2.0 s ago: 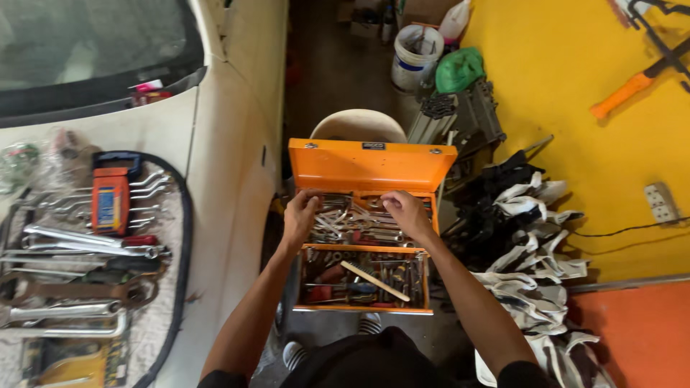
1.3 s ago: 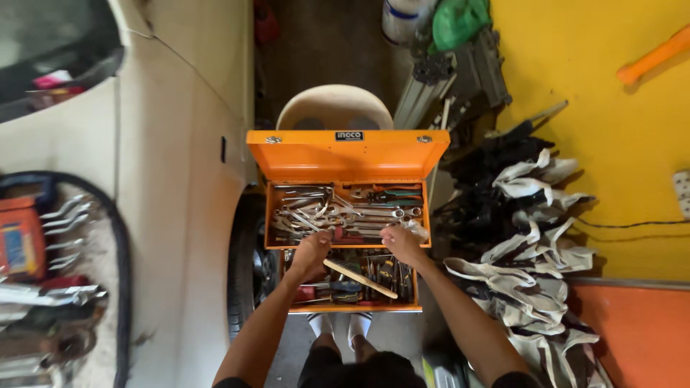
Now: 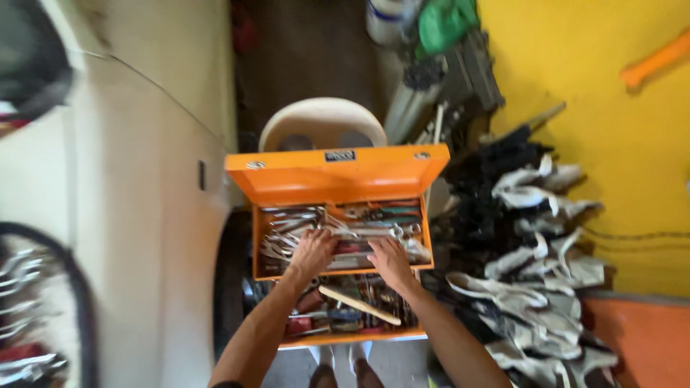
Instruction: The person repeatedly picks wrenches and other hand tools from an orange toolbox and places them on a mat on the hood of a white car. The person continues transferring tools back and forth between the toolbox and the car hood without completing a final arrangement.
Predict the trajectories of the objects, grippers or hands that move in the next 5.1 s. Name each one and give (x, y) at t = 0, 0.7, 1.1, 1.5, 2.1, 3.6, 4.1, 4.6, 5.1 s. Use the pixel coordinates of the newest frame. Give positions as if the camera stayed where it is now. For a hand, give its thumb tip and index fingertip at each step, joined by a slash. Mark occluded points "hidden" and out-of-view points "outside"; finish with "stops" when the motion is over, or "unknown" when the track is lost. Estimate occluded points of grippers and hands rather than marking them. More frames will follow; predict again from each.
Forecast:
red pipe wrench: (348, 247) (284, 261) (138, 361) outside outside outside stops
left hand: (331, 251)/(336, 237) (264, 276)/(245, 251) (122, 353)/(110, 336) outside outside (219, 263)/(215, 243) (302, 249)/(297, 251) (286, 255)/(287, 249) (286, 255)/(286, 250)
right hand: (369, 257)/(371, 243) (328, 246)/(328, 236) (202, 333)/(200, 313) outside outside (312, 245)/(309, 230) (387, 249)/(387, 240) (362, 258)/(362, 249) (319, 255)/(322, 244)

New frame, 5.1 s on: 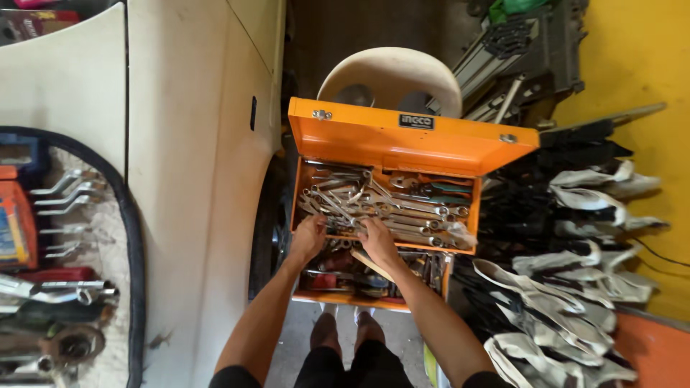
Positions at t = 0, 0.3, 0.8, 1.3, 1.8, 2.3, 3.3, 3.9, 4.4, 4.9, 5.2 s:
small silver ring wrench: hidden (346, 209) (351, 203) (326, 233) (220, 274) (61, 341) outside hidden hidden hidden hidden
left hand: (323, 226)/(324, 220) (331, 224)/(332, 219) (332, 232)/(333, 226) (321, 228)/(321, 226) (237, 294)/(240, 286) (81, 354)/(99, 340) (48, 369)/(51, 349) (161, 306)/(171, 283) (338, 242)/(337, 225) (363, 243)/(363, 232) (351, 235)/(355, 229)
right hand: (358, 233)/(363, 222) (358, 224)/(365, 211) (359, 216)/(364, 216) (353, 254)/(352, 252) (268, 288)/(267, 281) (141, 341)/(143, 335) (50, 387)/(31, 384) (236, 312)/(229, 302) (443, 264)/(439, 248) (444, 261)/(444, 248) (432, 245)/(436, 235)

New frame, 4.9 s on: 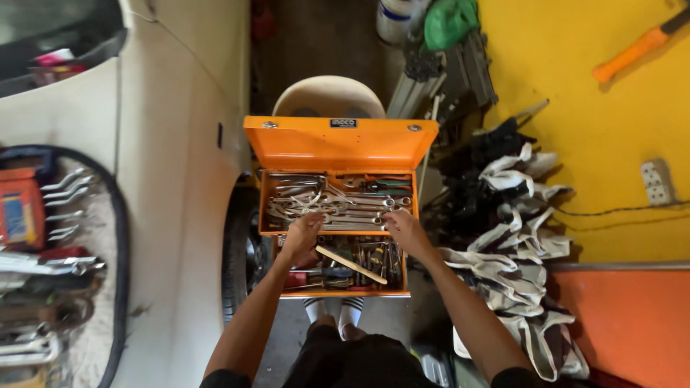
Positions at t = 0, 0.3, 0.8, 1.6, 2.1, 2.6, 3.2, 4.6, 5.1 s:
silver combination wrench: (351, 220) (351, 220) (350, 210) (353, 214) (351, 208) (303, 204) (133, 292) outside outside
left hand: (320, 222)/(321, 215) (316, 226)/(319, 222) (319, 217)/(319, 208) (324, 221)/(325, 211) (317, 205)/(320, 203) (281, 199)/(293, 195) (122, 274)/(144, 270) (31, 329)/(15, 315) (30, 325)/(8, 312)
right hand: (385, 224)/(385, 215) (383, 222)/(385, 215) (379, 214)/(382, 209) (379, 216)/(380, 215) (391, 210)/(386, 207) (346, 203)/(340, 197) (193, 288)/(184, 272) (66, 283)/(71, 271) (59, 303)/(46, 284)

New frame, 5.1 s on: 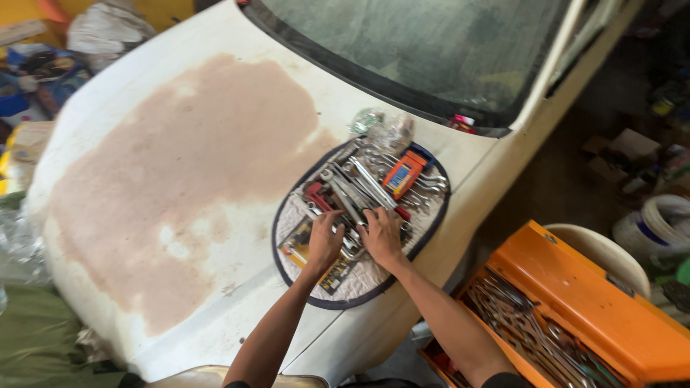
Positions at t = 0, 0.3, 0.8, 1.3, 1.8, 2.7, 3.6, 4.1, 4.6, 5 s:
large silver combination wrench: hidden hidden hidden hidden hidden (509, 336) (512, 340) (528, 335) (536, 324) (541, 274)
left hand: (342, 226)/(341, 212) (384, 216)/(384, 208) (506, 250)/(504, 234) (589, 272)/(583, 258) (599, 300)/(596, 301) (464, 325)/(478, 307) (471, 311)/(473, 311) (487, 306)/(487, 306) (485, 273)/(494, 288) (534, 272)/(534, 264)
right hand: (359, 228)/(366, 213) (392, 227)/(393, 215) (513, 252)/(507, 233) (591, 289)/(555, 274) (618, 294)/(593, 282) (540, 369)/(543, 371) (544, 368)/(545, 370) (570, 367)/(561, 367) (581, 361)/(571, 359) (570, 330)/(564, 328)

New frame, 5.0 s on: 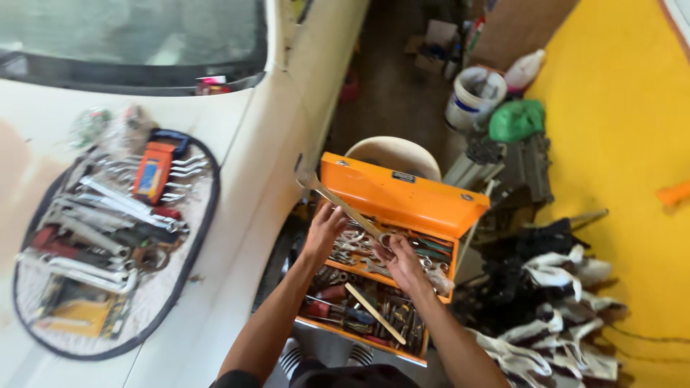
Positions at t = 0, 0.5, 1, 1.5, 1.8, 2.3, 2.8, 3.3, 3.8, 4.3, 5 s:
large silver combination wrench: (344, 207) (242, 219) (129, 222) (120, 202) (115, 202) (105, 203) (100, 218) stops
left hand: (339, 207)/(344, 198) (239, 216)/(242, 208) (144, 228)/(153, 222) (125, 242)/(122, 231) (129, 251)/(122, 231) (131, 248)/(120, 229) (217, 220)/(215, 205) (315, 212)/(318, 199) (344, 230)/(347, 225) (343, 259)/(343, 258) (350, 260)/(356, 252)
right hand: (394, 240)/(389, 241) (286, 241)/(287, 235) (167, 247)/(168, 234) (154, 219)/(159, 213) (150, 218)/(155, 212) (155, 224)/(150, 214) (237, 217)/(231, 203) (366, 220)/(366, 211) (395, 247)/(395, 238) (406, 280)/(407, 276) (399, 270)/(397, 271)

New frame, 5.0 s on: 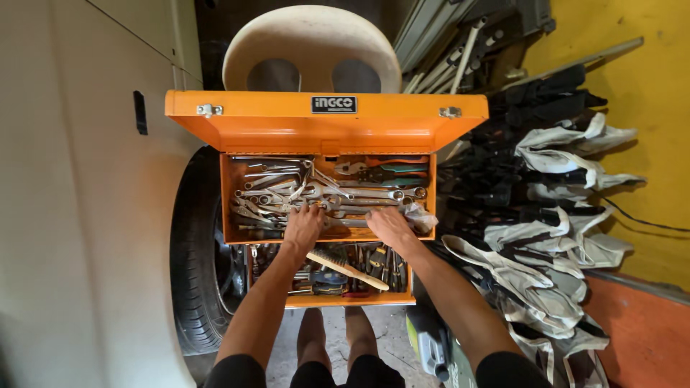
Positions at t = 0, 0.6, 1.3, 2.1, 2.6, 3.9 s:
long dull steel combination wrench: (351, 223) (347, 228) (344, 222) (250, 298) outside outside
left hand: (313, 227)/(318, 212) (308, 230)/(314, 217) (307, 226)/(313, 215) (157, 303)/(206, 274) outside/(36, 365) outside
right hand: (378, 218)/(376, 217) (367, 219)/(376, 231) (365, 238)/(367, 234) (315, 299)/(320, 280) outside/(147, 382) outside

